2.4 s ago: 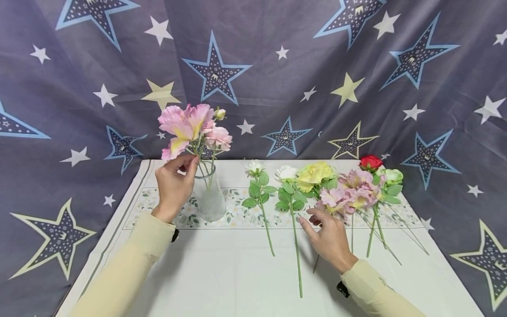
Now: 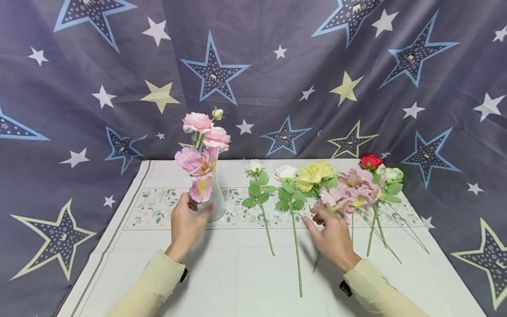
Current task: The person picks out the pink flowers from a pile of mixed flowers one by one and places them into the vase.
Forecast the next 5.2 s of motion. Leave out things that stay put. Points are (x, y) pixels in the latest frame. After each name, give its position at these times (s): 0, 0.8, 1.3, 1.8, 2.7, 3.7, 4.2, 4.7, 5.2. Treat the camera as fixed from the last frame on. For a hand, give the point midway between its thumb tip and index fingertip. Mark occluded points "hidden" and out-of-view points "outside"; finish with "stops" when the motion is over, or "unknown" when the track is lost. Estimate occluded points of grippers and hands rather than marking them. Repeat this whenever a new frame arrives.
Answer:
pink and yellow iris flower: (335, 200) (335, 200) (335, 200) (335, 200) (333, 200) (316, 179) (315, 177) (309, 174) (302, 172)
left hand: (200, 202) (226, 211) (234, 214) (239, 217) (240, 219) (242, 220) (244, 219) (247, 218) (253, 217)
right hand: (299, 213) (304, 212) (308, 213) (320, 225) (319, 241) (315, 226) (308, 222) (301, 219) (294, 217)

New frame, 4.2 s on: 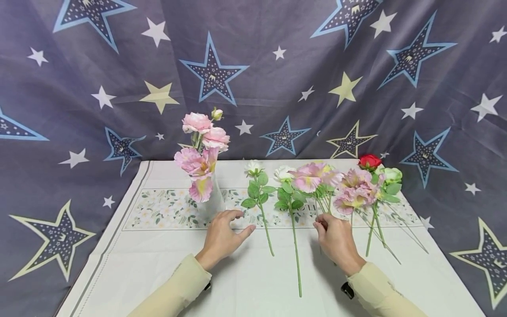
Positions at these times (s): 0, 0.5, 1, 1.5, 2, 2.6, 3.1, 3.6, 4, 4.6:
pink and yellow iris flower: (314, 177) (308, 174) (301, 172) (295, 172) (290, 173) (279, 175) (274, 178) (274, 179) (265, 176) (225, 154)
left hand: (243, 219) (247, 218) (252, 217) (258, 216) (264, 214) (271, 208) (269, 205) (269, 205) (259, 198) (221, 174)
right hand: (307, 222) (300, 219) (293, 217) (287, 216) (280, 219) (272, 223) stops

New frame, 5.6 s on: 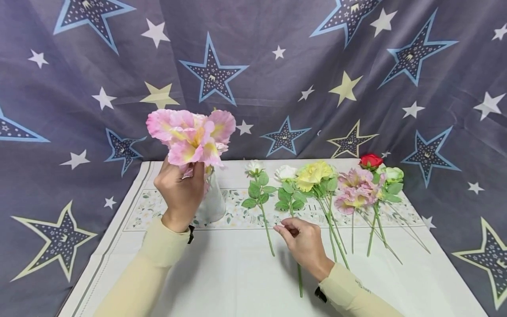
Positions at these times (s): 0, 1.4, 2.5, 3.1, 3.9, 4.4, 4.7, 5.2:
pink and yellow iris flower: (192, 137) (205, 143) (213, 156) (212, 165) stops
left hand: (192, 158) (201, 167) (200, 180) (209, 187) (229, 205) (233, 211) (234, 214) (237, 220)
right hand: (271, 226) (272, 226) (275, 225) (280, 222) (291, 218) (298, 216) (303, 217) (312, 216)

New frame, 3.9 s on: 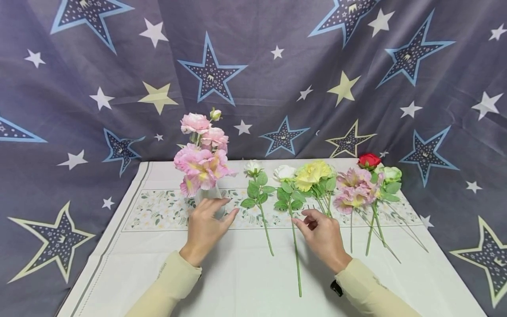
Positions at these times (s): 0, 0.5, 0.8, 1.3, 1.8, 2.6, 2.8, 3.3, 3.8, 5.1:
pink and yellow iris flower: (356, 181) (356, 181) (356, 181) (356, 181) (356, 181) (356, 181) (356, 181) (354, 181) (354, 181) (340, 171)
left hand: (228, 205) (232, 211) (233, 214) (235, 220) (235, 222) (234, 224) (234, 223) (234, 224) stops
right hand: (290, 217) (297, 216) (302, 217) (311, 216) (328, 215) (361, 221) (364, 227) (370, 231) (368, 230) (340, 206)

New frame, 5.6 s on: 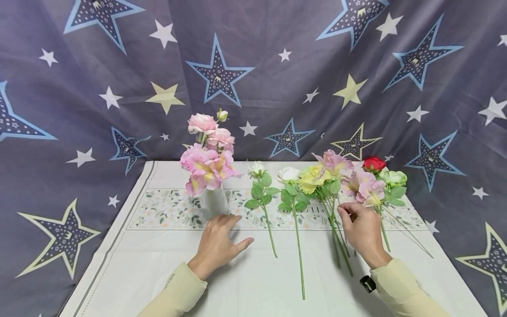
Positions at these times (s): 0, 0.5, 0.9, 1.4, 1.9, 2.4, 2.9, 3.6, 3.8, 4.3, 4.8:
pink and yellow iris flower: (333, 166) (321, 166) (312, 168) (300, 172) (288, 174) (282, 175) (274, 179) (269, 184) (267, 186) (264, 188) (257, 188)
left hand: (241, 227) (242, 226) (244, 226) (247, 225) (251, 221) (258, 215) (264, 208) (263, 211) (262, 213) (257, 211) (250, 208)
right hand: (332, 207) (317, 208) (306, 209) (295, 214) (282, 217) (272, 220) (267, 222) (264, 224) (263, 224) (267, 223) (285, 218)

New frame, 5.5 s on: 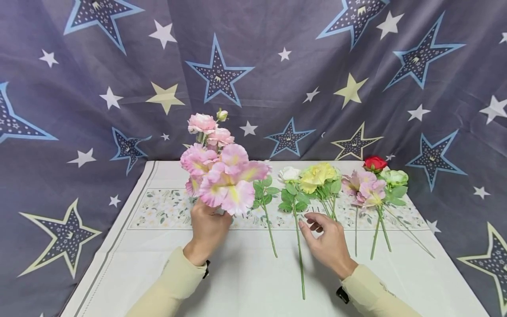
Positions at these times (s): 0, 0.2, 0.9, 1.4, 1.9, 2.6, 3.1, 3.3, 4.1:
pink and yellow iris flower: (231, 180) (223, 174) (205, 158) (199, 158) (205, 160) (207, 159) (213, 158) (213, 158) (207, 168)
left hand: (221, 205) (214, 195) (202, 167) (186, 157) (196, 169) (198, 176) stops

